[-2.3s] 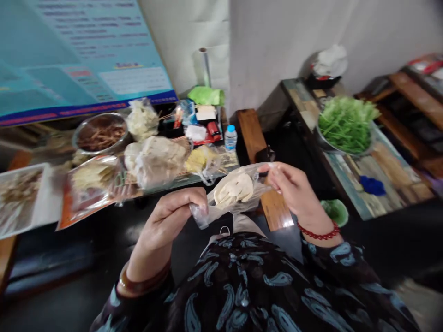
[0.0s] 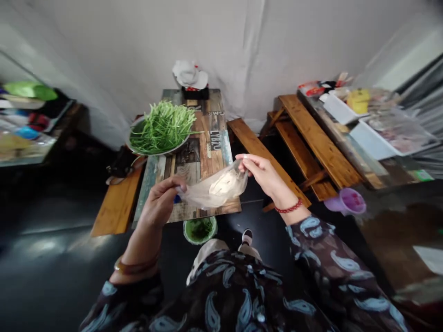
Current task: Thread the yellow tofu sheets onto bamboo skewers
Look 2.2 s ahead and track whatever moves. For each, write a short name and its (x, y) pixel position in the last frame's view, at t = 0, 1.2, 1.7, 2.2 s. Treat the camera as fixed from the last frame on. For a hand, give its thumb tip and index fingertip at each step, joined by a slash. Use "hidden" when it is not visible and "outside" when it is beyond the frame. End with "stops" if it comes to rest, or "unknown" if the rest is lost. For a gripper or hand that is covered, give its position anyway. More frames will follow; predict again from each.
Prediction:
clear plastic bag of tofu sheets: (220, 186) (200, 144) (201, 139) (205, 151)
left hand: (182, 190)/(185, 192) (198, 164)/(199, 161) (208, 160)/(204, 159) (221, 148)/(217, 146)
right hand: (242, 161)/(235, 160) (201, 128)/(198, 130) (210, 137)/(201, 139) (225, 151)/(225, 153)

